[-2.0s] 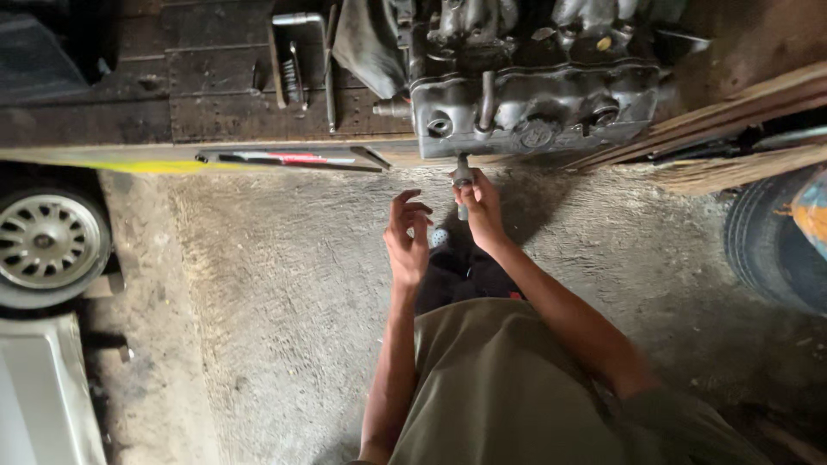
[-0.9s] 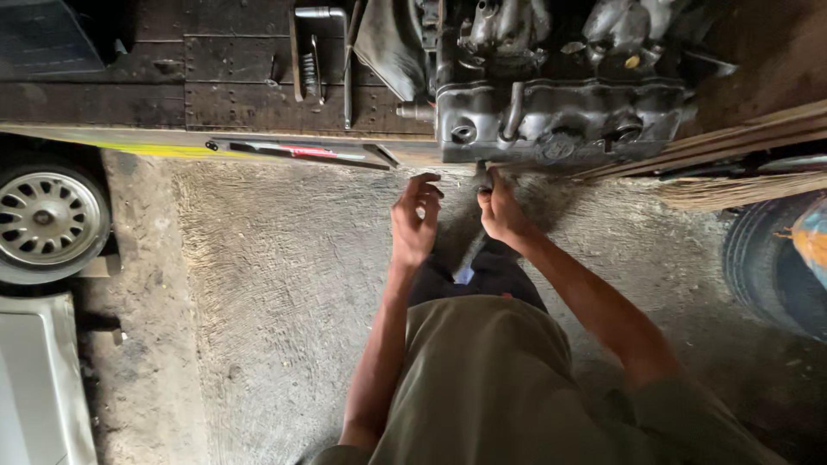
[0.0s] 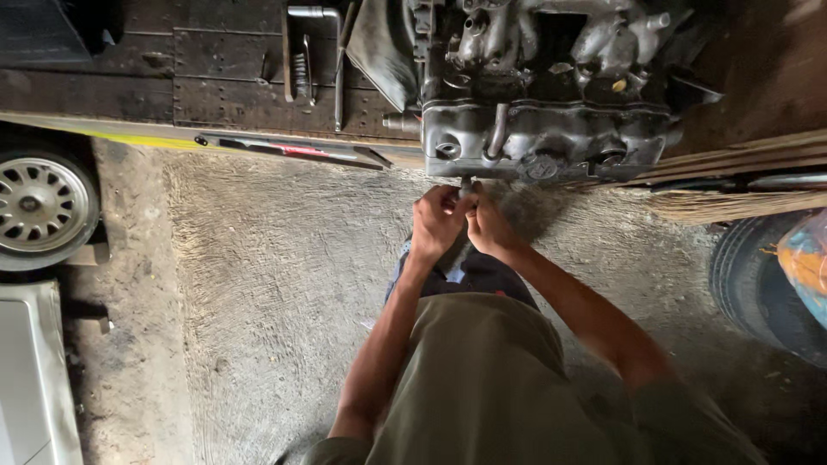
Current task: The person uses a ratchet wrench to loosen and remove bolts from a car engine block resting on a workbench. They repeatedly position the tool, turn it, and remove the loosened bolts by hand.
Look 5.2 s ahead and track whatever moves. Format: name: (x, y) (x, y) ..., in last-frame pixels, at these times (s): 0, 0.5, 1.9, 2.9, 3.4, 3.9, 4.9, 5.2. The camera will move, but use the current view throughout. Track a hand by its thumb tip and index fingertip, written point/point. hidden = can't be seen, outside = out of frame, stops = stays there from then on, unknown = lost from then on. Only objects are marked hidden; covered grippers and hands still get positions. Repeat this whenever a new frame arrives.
metal ratchet wrench with socket: (467, 196) (464, 192) (466, 191) (532, 211) (470, 209) (468, 206) (521, 202) (521, 201)
left hand: (471, 196)/(462, 198) (476, 189)/(452, 191) (477, 193)/(422, 148) (460, 200)/(420, 149) (458, 207)/(418, 159) (464, 204)/(421, 156) (469, 192)/(410, 156) (469, 192)/(428, 152)
right hand: (462, 203)/(458, 207) (471, 215)/(468, 200) (472, 217)/(473, 206) (508, 214)/(539, 229) (472, 220)/(480, 232) (471, 214)/(469, 228) (492, 208)/(527, 220) (492, 209)/(523, 217)

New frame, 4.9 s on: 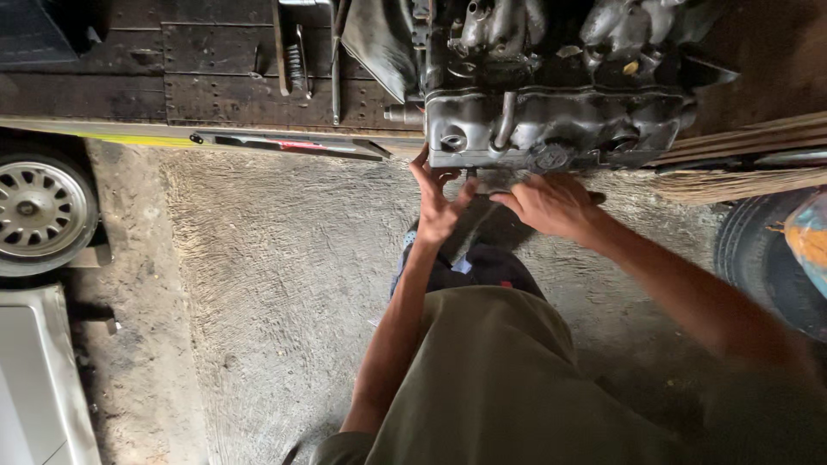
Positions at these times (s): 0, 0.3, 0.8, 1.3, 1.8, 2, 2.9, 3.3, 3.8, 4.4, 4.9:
metal ratchet wrench with socket: (527, 192) (527, 191) (464, 192) (467, 193) (468, 195) (469, 201) (466, 197) (471, 194) (522, 189) (488, 210) (468, 198)
left hand: (473, 183)/(411, 148) (472, 184)/(430, 144) (480, 186)/(425, 142) (487, 196)/(426, 146) (481, 198)/(426, 148) (479, 198)/(424, 148) (484, 195)/(426, 145) (491, 187)/(430, 145) (465, 181)/(424, 146) (467, 196)/(403, 153) (473, 198)/(414, 150)
right hand: (496, 199)/(533, 210) (497, 200)/(529, 207) (464, 201)/(465, 216) (461, 204)/(456, 201) (458, 206)/(456, 206) (464, 206)/(460, 208) (446, 207)/(446, 202) (454, 200)/(449, 189) (497, 194)/(510, 193) (482, 216)/(484, 217) (458, 210)/(453, 209)

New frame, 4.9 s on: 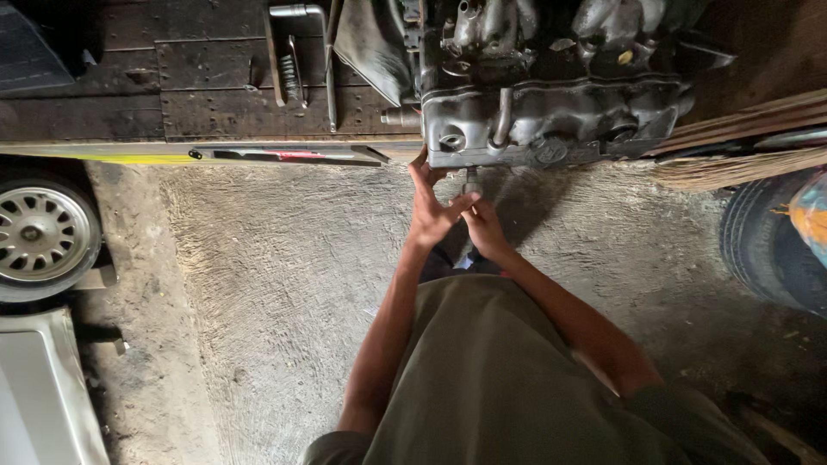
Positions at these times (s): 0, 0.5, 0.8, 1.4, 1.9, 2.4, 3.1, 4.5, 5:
metal ratchet wrench with socket: (472, 195) (477, 197) (527, 182) (494, 174) (482, 185) (491, 180) (491, 176) (485, 176) (547, 168)
left hand: (477, 194)/(415, 149) (480, 190)/(425, 148) (462, 185)/(421, 142) (474, 192)/(430, 156) (485, 184)/(442, 150) (488, 184)/(445, 150) (492, 178)/(451, 150) (489, 175)/(460, 158) (472, 179)/(478, 178)
right hand: (462, 207)/(457, 206) (469, 202)/(467, 206) (497, 181)/(516, 189) (492, 182)/(504, 195) (480, 194)/(478, 193) (489, 185)/(494, 193) (482, 180)/(486, 186) (477, 183)/(473, 186) (517, 175)/(528, 172)

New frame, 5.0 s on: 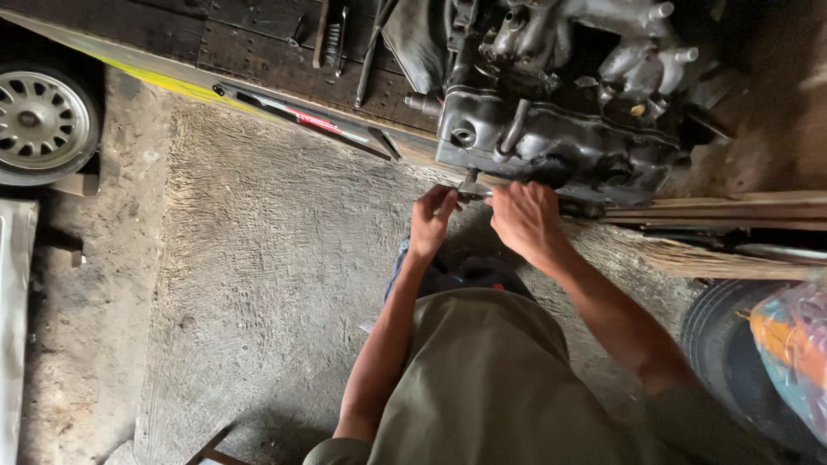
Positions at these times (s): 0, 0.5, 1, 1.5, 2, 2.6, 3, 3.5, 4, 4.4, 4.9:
metal ratchet wrench with socket: (523, 203) (472, 199) (464, 204) (468, 194) (527, 196) (478, 207) (469, 202) (471, 196) (471, 197) (477, 197) (519, 199)
left hand: (454, 192)/(460, 194) (463, 196)/(460, 189) (467, 197)/(461, 184) (478, 194)/(460, 179) (461, 186)/(473, 187) (472, 205)/(468, 192) (472, 197)/(464, 181) (467, 197)/(467, 180) (469, 193)/(471, 176) (469, 197)/(466, 184) (458, 189)/(470, 190)
right hand: (496, 202)/(507, 202) (466, 209)/(471, 219) (455, 207)/(455, 217) (460, 206)/(457, 204) (487, 201)/(500, 181) (475, 218)/(477, 213) (465, 204)/(464, 198) (460, 205)/(455, 202) (458, 207)/(451, 205) (479, 205)/(478, 199) (484, 205)/(488, 205)

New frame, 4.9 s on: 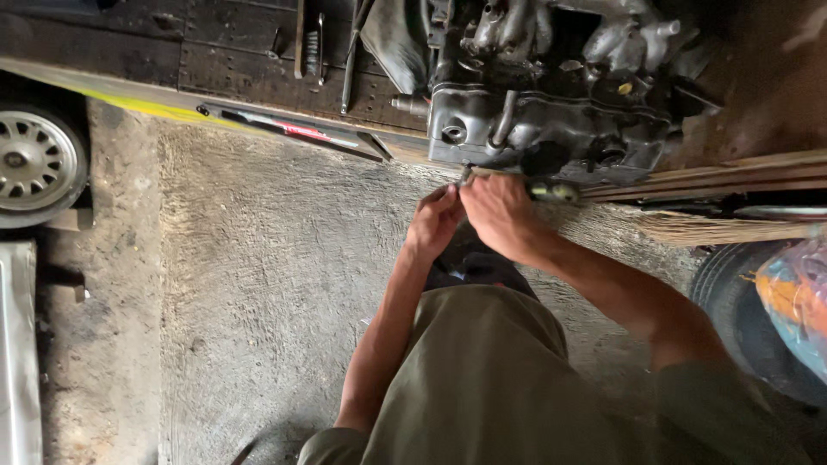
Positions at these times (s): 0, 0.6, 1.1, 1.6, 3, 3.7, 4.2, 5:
metal ratchet wrench with socket: (514, 190) (471, 197) (464, 191) (466, 195) (512, 192) (495, 204) (465, 193) (510, 182)
left hand: (452, 186)/(464, 185) (469, 197)/(460, 184) (469, 194)/(457, 178) (468, 198)/(462, 181) (464, 183)/(463, 181) (453, 198)/(451, 195) (467, 194)/(453, 181) (450, 193)/(459, 188)
right hand: (479, 199)/(484, 199) (469, 203)/(468, 200) (448, 203)/(447, 197) (451, 201)/(450, 193) (492, 198)/(486, 182) (472, 204)/(470, 193) (462, 198)/(466, 200) (471, 193)/(473, 194)

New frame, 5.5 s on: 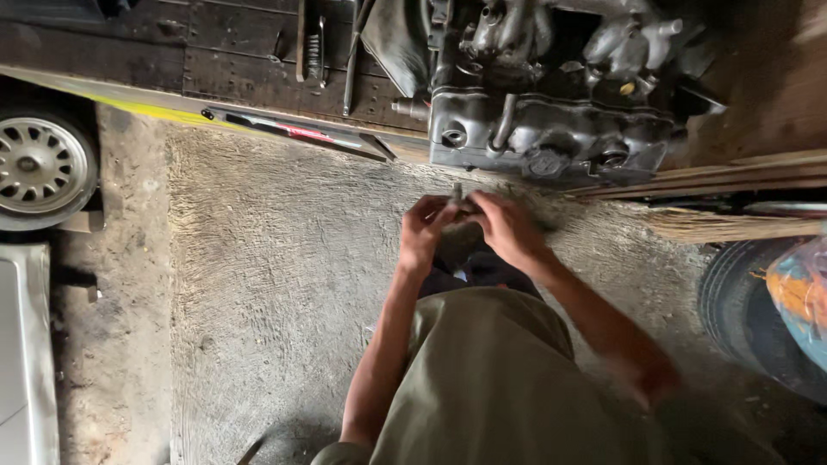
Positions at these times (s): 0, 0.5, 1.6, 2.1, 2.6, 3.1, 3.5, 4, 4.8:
metal ratchet wrench with socket: (481, 211) (474, 199) (496, 196) (519, 190) (469, 197) (469, 197) (469, 197) (471, 198) (516, 191)
left hand: (453, 208)/(453, 200) (471, 200)/(461, 188) (478, 193)/(469, 188) (457, 194)/(469, 190) (474, 199)/(461, 190) (479, 200)/(464, 188) (480, 200)/(463, 190) (480, 200)/(463, 188) (453, 193)/(467, 193)
right hand: (478, 215)/(471, 196) (472, 204)/(474, 200) (492, 200)/(492, 192) (486, 201)/(485, 191) (470, 208)/(471, 203) (469, 208)/(470, 204) (468, 211)/(463, 211) (464, 209)/(460, 208) (495, 200)/(498, 190)

